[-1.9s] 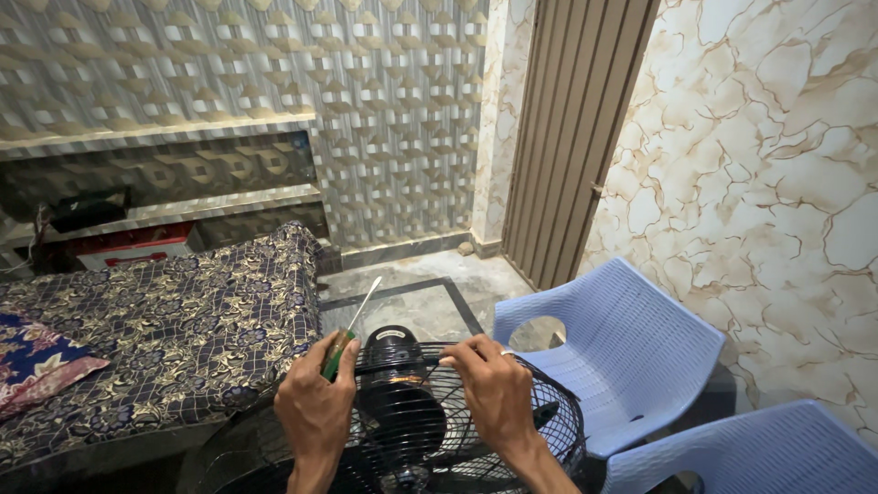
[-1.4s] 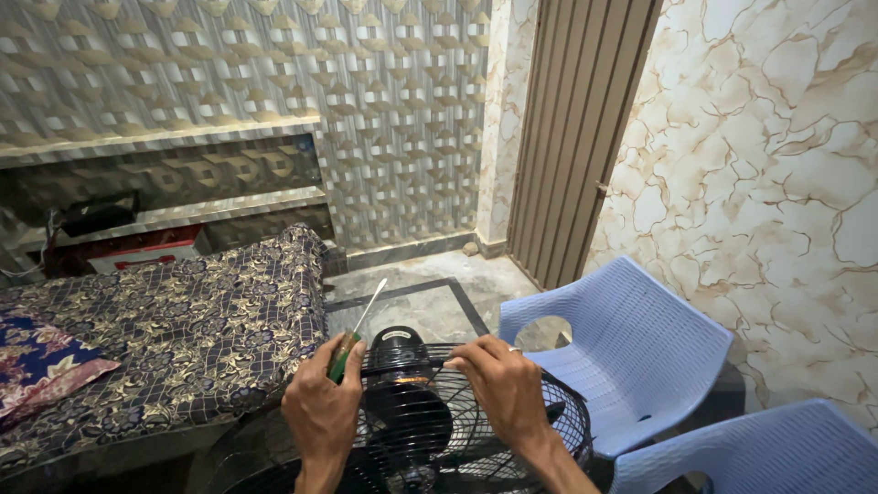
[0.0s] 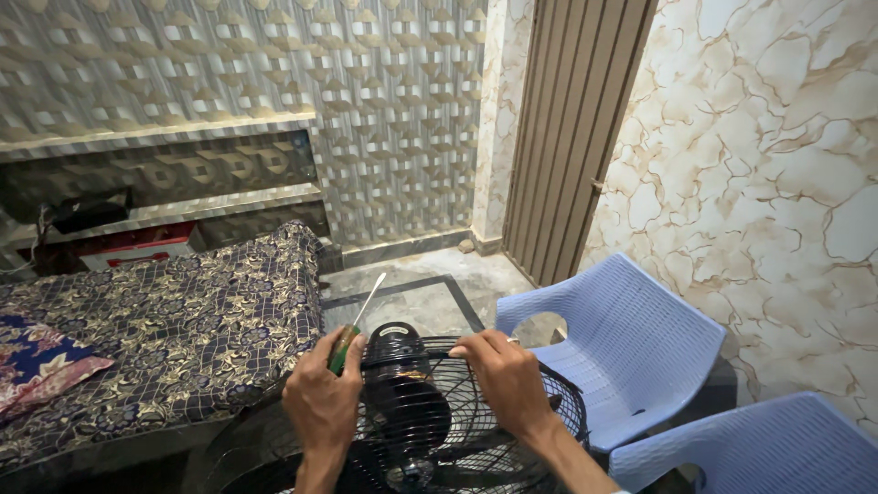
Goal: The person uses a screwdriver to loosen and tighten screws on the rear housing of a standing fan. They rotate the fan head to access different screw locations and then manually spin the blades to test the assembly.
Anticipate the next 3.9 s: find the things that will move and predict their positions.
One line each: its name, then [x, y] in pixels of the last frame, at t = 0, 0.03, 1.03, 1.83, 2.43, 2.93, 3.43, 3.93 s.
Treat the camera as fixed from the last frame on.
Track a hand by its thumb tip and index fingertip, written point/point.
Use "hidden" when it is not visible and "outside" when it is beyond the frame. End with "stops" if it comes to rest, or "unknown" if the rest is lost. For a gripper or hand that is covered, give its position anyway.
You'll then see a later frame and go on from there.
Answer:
green-handled screwdriver: [355, 324] [355, 323] [352, 324] [358, 324] [387, 334] [411, 336] [484, 417] [468, 429]
left hand: [360, 342]/[341, 333] [360, 341]/[341, 333] [357, 344]/[341, 334] [358, 346]/[343, 337] [377, 356]/[369, 335] [394, 371]/[378, 347] [404, 380]/[388, 357] [409, 386]/[390, 357]
right hand: [460, 353]/[464, 349] [459, 353]/[465, 349] [458, 353]/[463, 347] [452, 356]/[461, 350] [374, 342]/[389, 348] [434, 317]/[402, 328] [486, 402]/[461, 414] [468, 397]/[443, 419]

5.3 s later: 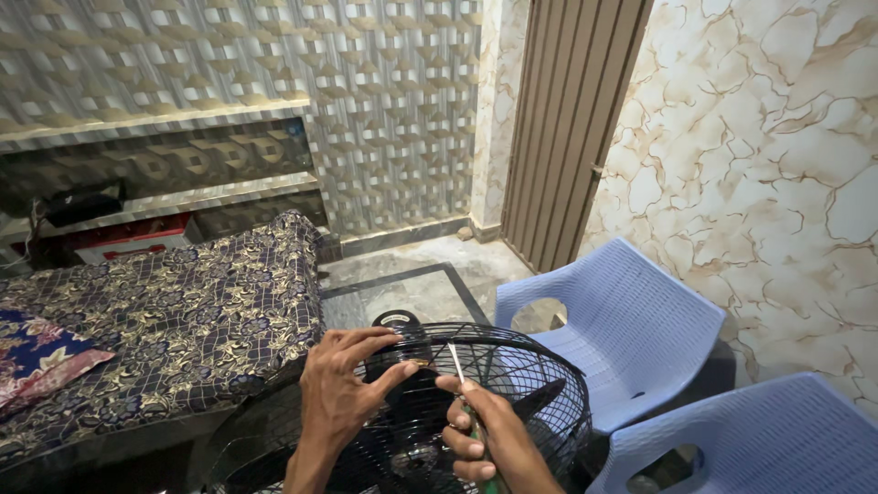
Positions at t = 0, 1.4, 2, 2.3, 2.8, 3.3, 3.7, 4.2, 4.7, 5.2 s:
green-handled screwdriver: [471, 412] [480, 398] [474, 409] [470, 407] [464, 409] [476, 414] [469, 408] [500, 352] [491, 351] [493, 349]
right hand: [468, 386]/[443, 387] [469, 370]/[452, 387] [467, 385]/[454, 407] [467, 383]/[453, 413] [460, 384]/[443, 421] [478, 397]/[452, 407] [466, 389]/[445, 406] [486, 363]/[493, 330] [480, 366]/[478, 322] [489, 373]/[491, 321]

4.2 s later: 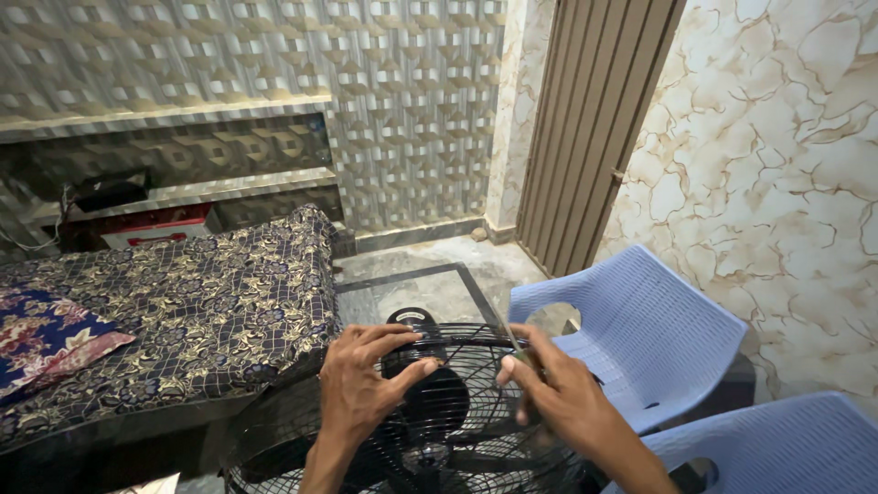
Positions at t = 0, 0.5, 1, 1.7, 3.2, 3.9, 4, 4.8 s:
green-handled screwdriver: [519, 355] [511, 354] [513, 352] [492, 362] [490, 366] [507, 350] [519, 357] [497, 362]
right hand: [505, 365]/[512, 332] [500, 368]/[499, 324] [509, 376]/[512, 324] [486, 389]/[485, 341] [490, 393]/[484, 349] [501, 377]/[510, 331] [508, 370]/[517, 325] [491, 387]/[494, 335]

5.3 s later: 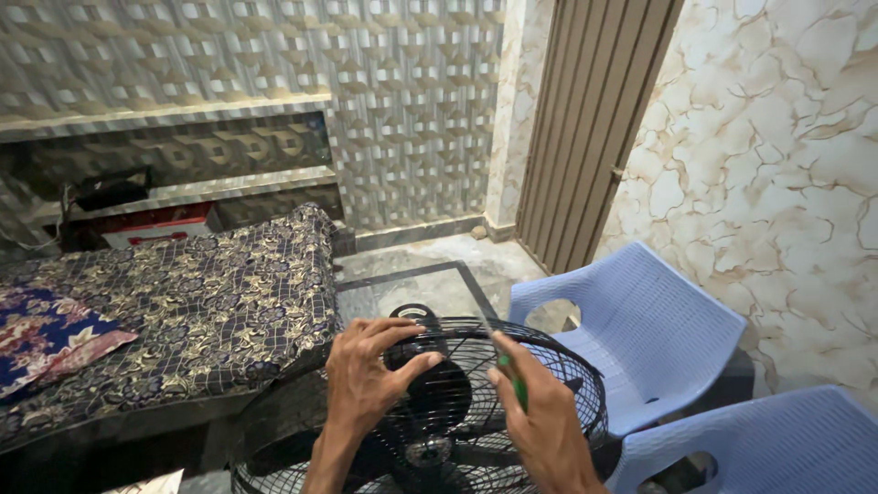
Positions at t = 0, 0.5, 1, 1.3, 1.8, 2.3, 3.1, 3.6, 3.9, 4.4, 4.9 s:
green-handled screwdriver: [501, 351] [508, 350] [500, 357] [502, 366] [493, 368] [454, 370] [399, 389] [397, 390] [395, 388] [308, 403] [267, 414]
left hand: [439, 357]/[421, 330] [438, 357]/[420, 330] [441, 357]/[421, 331] [440, 357]/[421, 331] [437, 362]/[423, 338] [451, 409]/[441, 378] [403, 413]/[393, 412] [396, 407]/[382, 406] [391, 404]/[381, 404] [313, 429]/[296, 411] [268, 444]/[257, 430]
right hand: [494, 375]/[498, 330] [502, 370]/[511, 324] [494, 379]/[499, 340] [497, 382]/[502, 352] [495, 375]/[480, 355] [455, 384]/[448, 364] [450, 345]/[458, 314] [453, 345]/[457, 315] [453, 344]/[458, 314] [368, 369]/[375, 325] [355, 386]/[360, 337]

